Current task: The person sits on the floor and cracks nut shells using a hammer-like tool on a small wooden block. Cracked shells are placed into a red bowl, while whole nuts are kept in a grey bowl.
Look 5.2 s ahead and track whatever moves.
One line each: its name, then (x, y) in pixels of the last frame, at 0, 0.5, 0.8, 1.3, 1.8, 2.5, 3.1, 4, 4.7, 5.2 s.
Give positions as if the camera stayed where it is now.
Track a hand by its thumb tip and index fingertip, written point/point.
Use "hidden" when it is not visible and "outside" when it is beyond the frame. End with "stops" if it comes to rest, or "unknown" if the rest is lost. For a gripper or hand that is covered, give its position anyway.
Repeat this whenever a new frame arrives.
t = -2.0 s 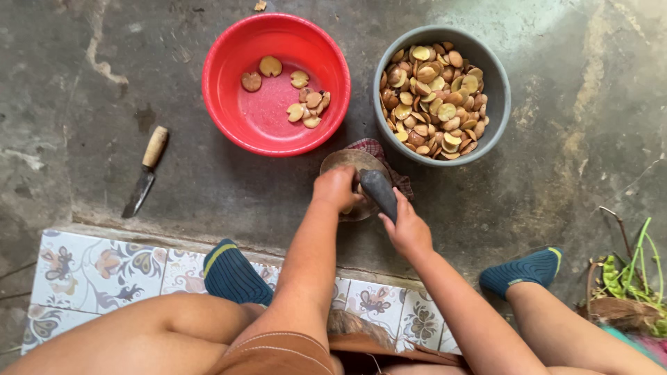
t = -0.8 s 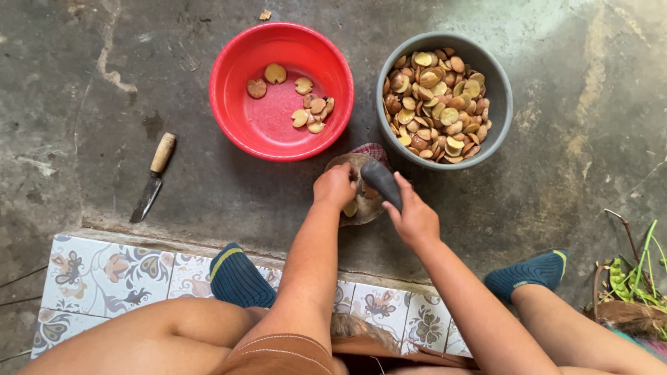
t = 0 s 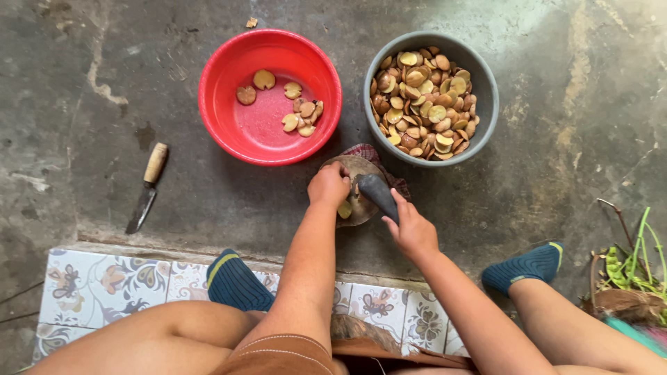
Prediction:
dark stone pestle: (378, 195) (378, 185) (375, 196) (387, 184) (386, 183) (382, 181) (383, 182) (386, 185) (378, 171) (371, 177)
brown nut half: hidden hidden hidden (365, 192) (312, 112) (256, 112) stops
left hand: (347, 179)/(344, 174) (344, 178)/(341, 172) (348, 178)/(344, 173) (366, 190)/(356, 185) (324, 126)/(312, 123) (371, 207)/(355, 163) (357, 191)/(348, 177) (361, 193)/(346, 180) (346, 184)/(342, 177) (340, 174)/(332, 173)
right hand: (384, 219)/(394, 187) (381, 206)/(392, 175) (386, 224)/(390, 195) (392, 209)/(397, 180) (391, 207)/(397, 178) (387, 206)/(396, 179) (387, 208)/(397, 180) (383, 208)/(402, 186) (377, 198)/(398, 166) (374, 205)/(381, 172)

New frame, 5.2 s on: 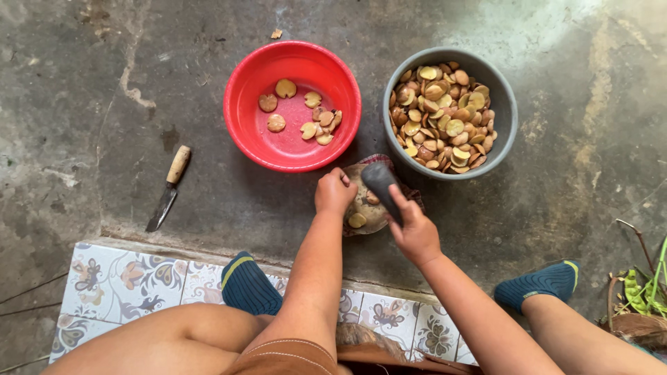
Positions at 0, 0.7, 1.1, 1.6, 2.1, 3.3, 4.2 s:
left hand: (352, 184)/(345, 183) (362, 207)/(351, 197) (360, 206)/(350, 196) (348, 182)/(342, 179) (350, 181)/(343, 177) (360, 195)/(356, 186) (378, 204)/(368, 196)
right hand: (385, 216)/(392, 184) (387, 208)/(395, 176) (390, 216)/(397, 186) (390, 229)/(397, 200) (394, 225)/(404, 197) (390, 214)/(401, 182) (398, 219)/(403, 188)

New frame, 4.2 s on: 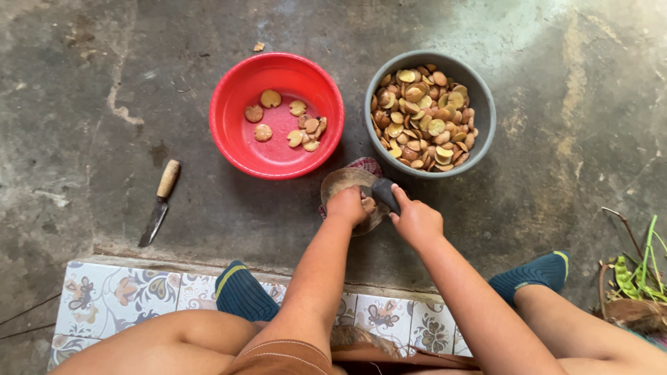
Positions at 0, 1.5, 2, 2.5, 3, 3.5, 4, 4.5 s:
dark stone pestle: (385, 194) (386, 191) (382, 184) (377, 178) (374, 175) (384, 183) (379, 195) (369, 198)
brown nut half: (368, 204) (273, 128) stops
left hand: (372, 203)/(362, 196) (370, 198)/(367, 182) (360, 190)/(354, 177) (337, 174)/(338, 178) (347, 191)/(346, 183) (350, 196)/(348, 186) (346, 193)/(347, 185) (340, 190)/(343, 181)
right hand: (391, 217)/(394, 186) (391, 215)/(397, 182) (385, 206)/(400, 173) (380, 204)/(392, 172) (378, 205)/(390, 173) (386, 211)/(402, 181) (384, 223)/(390, 193) (378, 224)/(377, 193)

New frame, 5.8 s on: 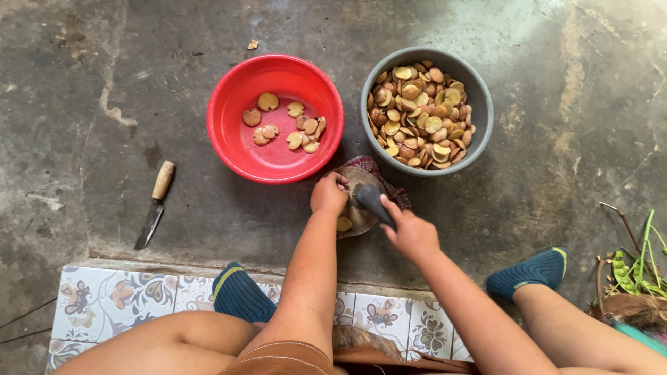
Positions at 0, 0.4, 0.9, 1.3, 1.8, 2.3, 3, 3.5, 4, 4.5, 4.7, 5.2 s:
dark stone pestle: (374, 204) (388, 205) (384, 206) (385, 205) (385, 205) (383, 182) (375, 192) (373, 189) (377, 191) (388, 191) (380, 207) (376, 198)
brown and yellow nut half: (363, 193) (363, 193) (361, 185) (287, 129) stops
left hand: (345, 194)/(346, 184) (361, 201)/(357, 188) (364, 190)/(357, 184) (342, 170)/(334, 152) (362, 204)/(367, 183) (358, 222)/(349, 202) (346, 188)/(342, 183) (338, 181)/(338, 177) (337, 177)/(337, 175) (347, 174)/(342, 176) (347, 178)/(343, 179) (353, 192)/(350, 186)
right hand: (381, 228)/(382, 197) (395, 227)/(395, 197) (394, 224)/(390, 195) (392, 225)/(392, 197) (390, 226)/(395, 197) (383, 211)/(401, 179) (379, 215)/(387, 182) (377, 213)/(385, 179) (382, 216)/(390, 185) (391, 218)/(403, 190) (387, 231)/(391, 200) (381, 219)/(386, 190)

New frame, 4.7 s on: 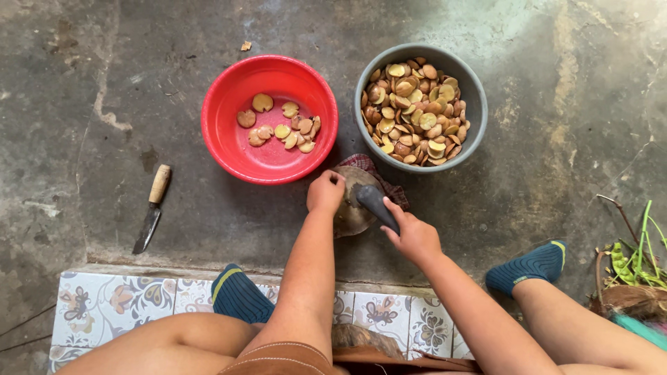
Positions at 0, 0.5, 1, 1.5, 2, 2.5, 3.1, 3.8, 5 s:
dark stone pestle: (376, 206) (372, 197) (384, 198) (384, 198) (385, 197) (383, 173) (367, 192) (367, 187) (370, 207)
brown nut half: (359, 198) (359, 198) (359, 197) (303, 151) (286, 152) stops
left hand: (342, 178)/(339, 179) (349, 192)/(346, 186) (367, 203)/(357, 198) (322, 151)/(308, 146) (349, 186)/(358, 178) (338, 177)/(337, 170) (339, 185)/(337, 176) stops
right hand: (384, 230)/(386, 199) (377, 218)/(381, 189) (391, 221)/(392, 191) (390, 220)/(393, 191) (389, 219)/(394, 190) (386, 204)/(406, 174) (376, 223)/(378, 191) (375, 213)/(381, 181) (379, 233)/(380, 202)

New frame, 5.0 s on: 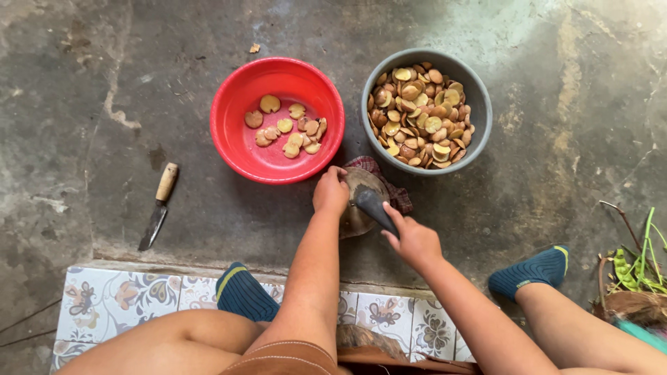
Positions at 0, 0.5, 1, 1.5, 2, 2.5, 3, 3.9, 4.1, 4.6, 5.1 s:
dark stone pestle: (375, 207) (373, 199) (384, 200) (389, 198) (389, 199) (388, 198) (388, 198) hidden hidden hidden hidden
yellow-faced brown nut half: hidden hidden hidden hidden (370, 204) (351, 171) (285, 164) stops
left hand: (343, 182)/(342, 173) (343, 184)/(342, 174) (357, 193)/(355, 184) (370, 206)/(362, 191) (368, 212)/(358, 191) (359, 168)/(350, 158) (344, 157)/(331, 142) (424, 174)/(422, 140) (416, 167)/(416, 136) (424, 165)/(409, 141) (420, 168)/(408, 149)
right hand: (383, 234)/(386, 203) (379, 220)/(384, 192) (390, 220)/(394, 192) (398, 219)/(396, 194) (398, 217)/(398, 195) (398, 217)/(400, 196) (398, 215)/(398, 192) (389, 212)/(390, 208) (390, 203)/(379, 202) (390, 217)/(392, 215) (393, 219)/(395, 222)

